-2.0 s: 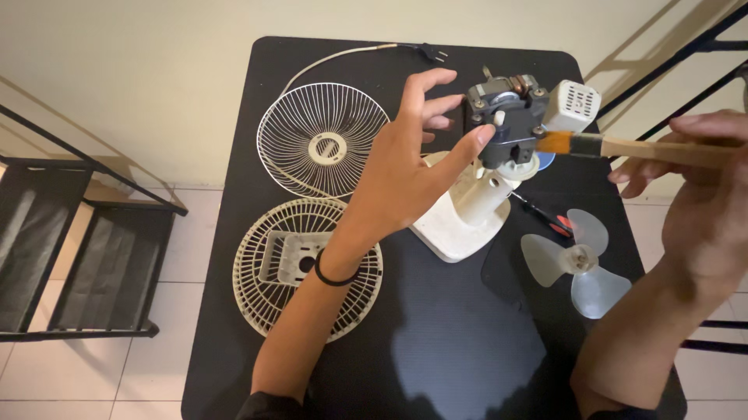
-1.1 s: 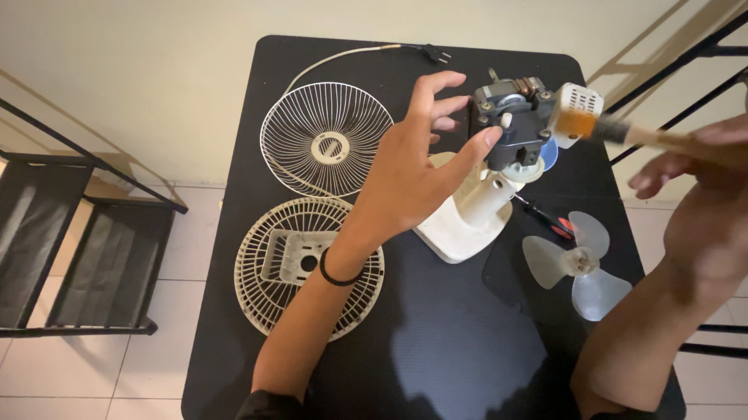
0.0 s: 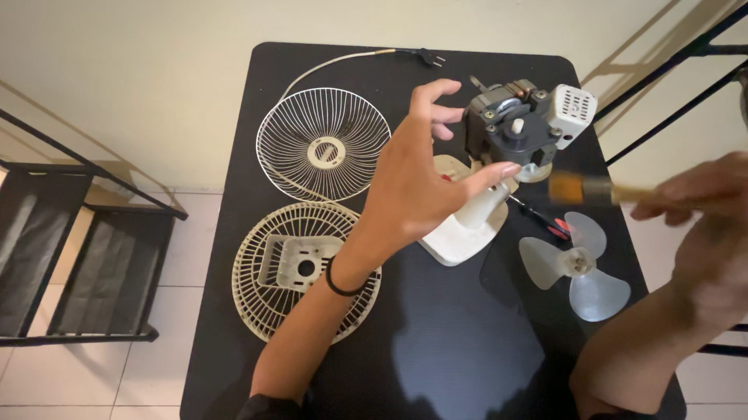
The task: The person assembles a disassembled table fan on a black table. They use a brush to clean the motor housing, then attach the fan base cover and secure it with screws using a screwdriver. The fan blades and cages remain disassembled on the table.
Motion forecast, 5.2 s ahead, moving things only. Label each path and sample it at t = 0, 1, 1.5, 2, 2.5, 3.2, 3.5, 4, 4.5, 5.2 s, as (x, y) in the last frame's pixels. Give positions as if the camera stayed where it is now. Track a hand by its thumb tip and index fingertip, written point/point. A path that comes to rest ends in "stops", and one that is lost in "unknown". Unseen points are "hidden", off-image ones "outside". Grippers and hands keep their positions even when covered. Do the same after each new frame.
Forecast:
wooden-handled paintbrush: (631, 194) (651, 169) (653, 170) (667, 134) (656, 152) (631, 170) (538, 219) (531, 201) (658, 135) (571, 157)
white fan body with exposed motor: (487, 191) (492, 189) (495, 187) (491, 189) (491, 190) (492, 190) (496, 192) (496, 192) (477, 172) (452, 171)
left hand: (510, 177)/(454, 87) (508, 172)/(463, 93) (497, 166)/(467, 100) (490, 156)/(465, 110) (482, 149)/(463, 110) (482, 153)/(463, 113) (465, 144)/(451, 112) (475, 209)/(443, 163) (516, 192)/(463, 164) (455, 203)/(458, 188)
right hand: (742, 189)/(683, 186) outside/(695, 180) outside/(704, 179) outside/(702, 165) outside/(697, 169) (737, 169)/(659, 185) (533, 205)/(557, 207) (522, 202)/(527, 191) (730, 141)/(675, 149) (606, 169)/(576, 160)

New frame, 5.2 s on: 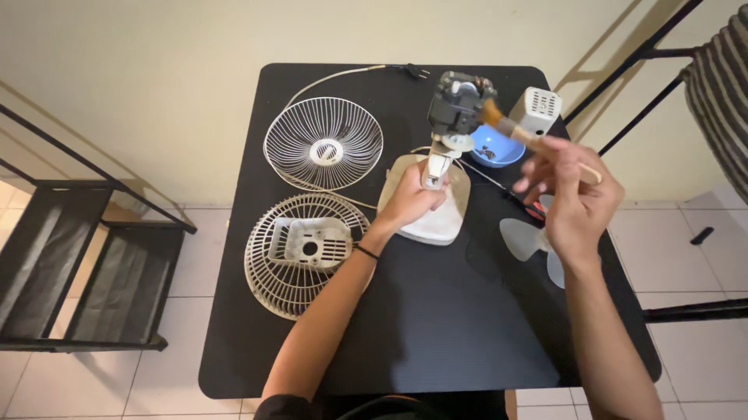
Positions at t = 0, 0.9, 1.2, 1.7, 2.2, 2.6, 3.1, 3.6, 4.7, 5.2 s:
wooden-handled paintbrush: (538, 142) (512, 160) (508, 152) (504, 158) (535, 152) (546, 165) (525, 176) (560, 139) (533, 190) (497, 203)
white fan body with exposed motor: (438, 167) (440, 161) (436, 153) (435, 155) (430, 159) (423, 163) (423, 166) (418, 166) (436, 157) (442, 157)
left hand: (442, 196)/(444, 182) (441, 173)/(436, 161) (438, 157)/(440, 153) (428, 166)/(436, 145) (439, 189)/(442, 160) (443, 186)/(440, 168) (431, 200)/(428, 169) (430, 170)/(410, 163) (437, 170)/(428, 137) (443, 180)/(433, 148)
right hand: (567, 150)/(543, 146) (519, 187)/(514, 165) (515, 173)/(503, 155) (521, 159)/(505, 149) (562, 174)/(545, 153) (578, 178)/(554, 160) (561, 190)/(536, 178) (600, 153)/(570, 144) (557, 206)/(537, 182) (516, 218)/(508, 202)

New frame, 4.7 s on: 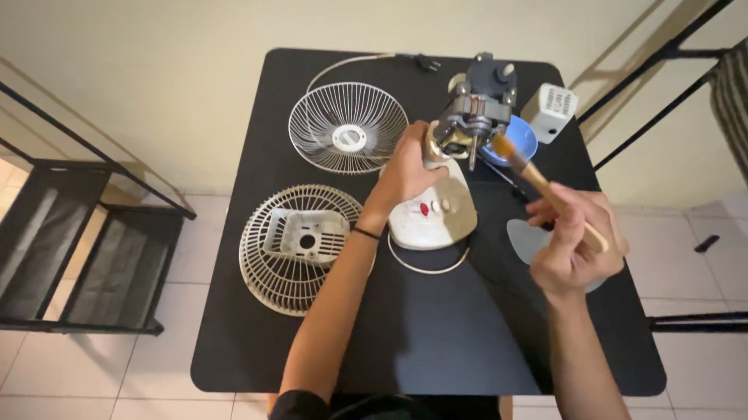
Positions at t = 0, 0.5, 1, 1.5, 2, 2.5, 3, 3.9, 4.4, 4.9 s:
wooden-handled paintbrush: (546, 189) (508, 201) (524, 195) (521, 208) (531, 155) (540, 100) (522, 71) (528, 133) (537, 126) (560, 135)
left hand: (445, 165)/(437, 130) (451, 176)/(442, 142) (452, 176)/(439, 140) (452, 174)/(438, 138) (452, 165)/(441, 131) (440, 169)/(442, 140) (447, 170)/(433, 128) (463, 164)/(454, 140) (462, 170)/(462, 146) (459, 166)/(448, 147)
right hand: (571, 206)/(551, 181) (526, 217)/(519, 200) (530, 224)/(529, 199) (522, 227)/(517, 210) (534, 159)/(556, 146) (487, 136)/(539, 102) (483, 81)/(522, 62) (558, 124)/(533, 121) (556, 130)/(538, 124) (582, 131)/(558, 127)

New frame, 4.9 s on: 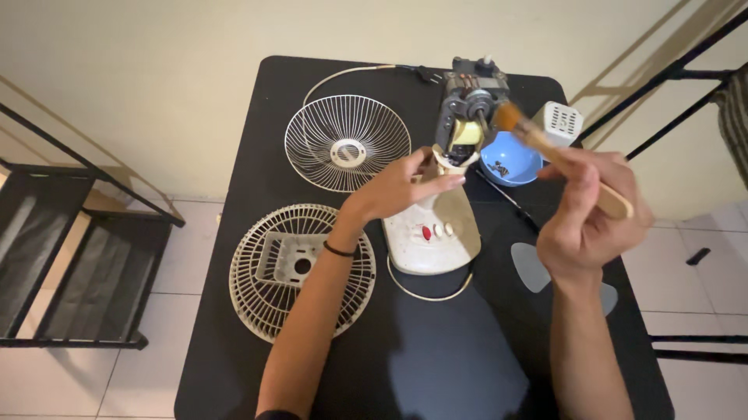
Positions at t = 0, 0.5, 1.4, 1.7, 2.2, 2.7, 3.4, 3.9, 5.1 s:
wooden-handled paintbrush: (561, 159) (518, 184) (576, 154) (575, 148) (559, 147) (557, 143) (574, 150) (564, 159) (564, 141)
left hand: (457, 183)/(446, 161) (461, 181)/(447, 160) (475, 184)/(446, 165) (473, 185)/(448, 162) (471, 184)/(443, 160) stops
right hand: (584, 157)/(559, 150) (530, 171)/(516, 168) (605, 143)/(569, 143) (602, 144)/(571, 141) (592, 132)/(560, 138) (585, 142)/(556, 140) (605, 151)/(567, 149) (594, 148)/(559, 151) (591, 150)/(559, 145)

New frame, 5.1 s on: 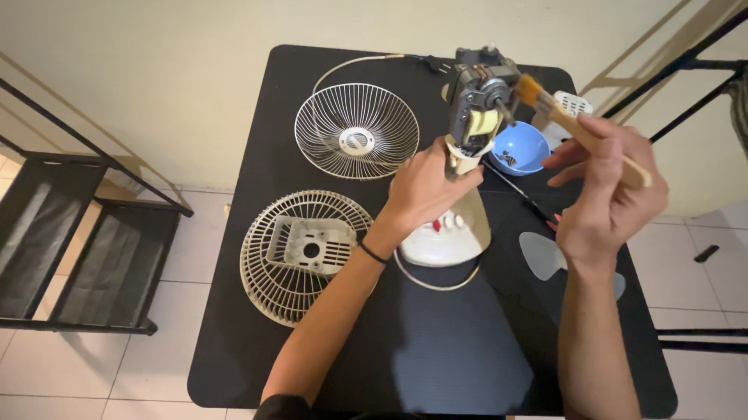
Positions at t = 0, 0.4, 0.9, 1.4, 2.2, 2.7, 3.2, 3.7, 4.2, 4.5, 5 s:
wooden-handled paintbrush: (581, 132) (568, 153) (564, 138) (582, 149) (590, 235) (539, 245) (480, 249) (441, 277) (474, 270) stops
white fan body with exposed motor: (460, 163) (453, 161) (456, 158) (457, 162) (454, 169) (454, 169) (454, 169) (454, 169) (454, 169) (454, 164) (451, 180)
left hand: (479, 172)/(454, 150) (465, 176)/(454, 157) (476, 171)/(469, 142) (478, 179)/(465, 151) (344, 234)/(327, 196) (308, 244)/(304, 239) (279, 237)/(274, 233) (286, 235)/(247, 217) (428, 218)/(391, 170) (461, 177)/(449, 152) (461, 166)/(447, 180)
right hand: (609, 140)/(575, 136) (599, 142)/(561, 149) (599, 148)/(566, 141) (613, 141)/(569, 143) (563, 218)/(554, 204) (492, 247)/(494, 231) (491, 264)/(484, 238) (486, 260)/(477, 240) (464, 249)/(484, 220) (450, 281)/(463, 226) (500, 258)/(497, 232)

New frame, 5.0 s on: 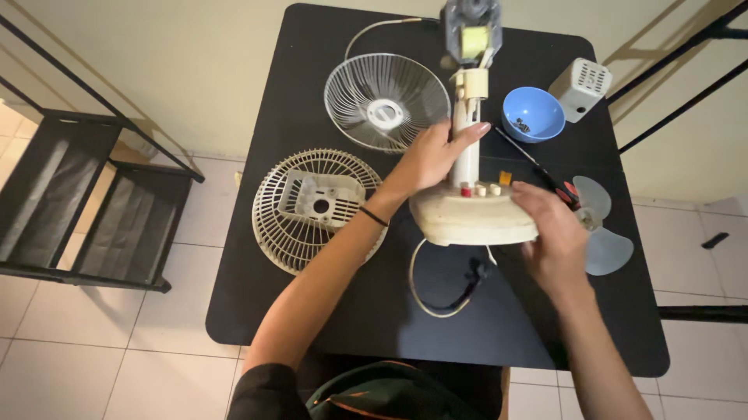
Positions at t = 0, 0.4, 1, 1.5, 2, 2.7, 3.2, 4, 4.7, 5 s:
wooden-handled paintbrush: (504, 183) (504, 183) (504, 183) (504, 183) (504, 183) (534, 220) (538, 279) (448, 249) (469, 235) (519, 254)
white fan body with exposed motor: (467, 142) (459, 160) (475, 165) (467, 152) (468, 140) (477, 146) stops
left hand: (478, 128)/(462, 146) (471, 148)/(458, 167) (487, 179)/(473, 174) (476, 162)/(457, 161) (443, 122)/(451, 139) (442, 186)/(446, 152) (419, 179)/(430, 155) (424, 189)/(426, 154) (424, 194)/(434, 159) (427, 200)/(433, 158)
right hand: (514, 223)/(513, 194) (506, 219)/(505, 195) (507, 233)/(507, 211) (513, 203)/(509, 182) (510, 192)/(527, 157) (514, 233)/(525, 214) (548, 279)/(556, 269) (442, 244)/(442, 223) (454, 239)/(453, 224) (495, 246)/(497, 232)

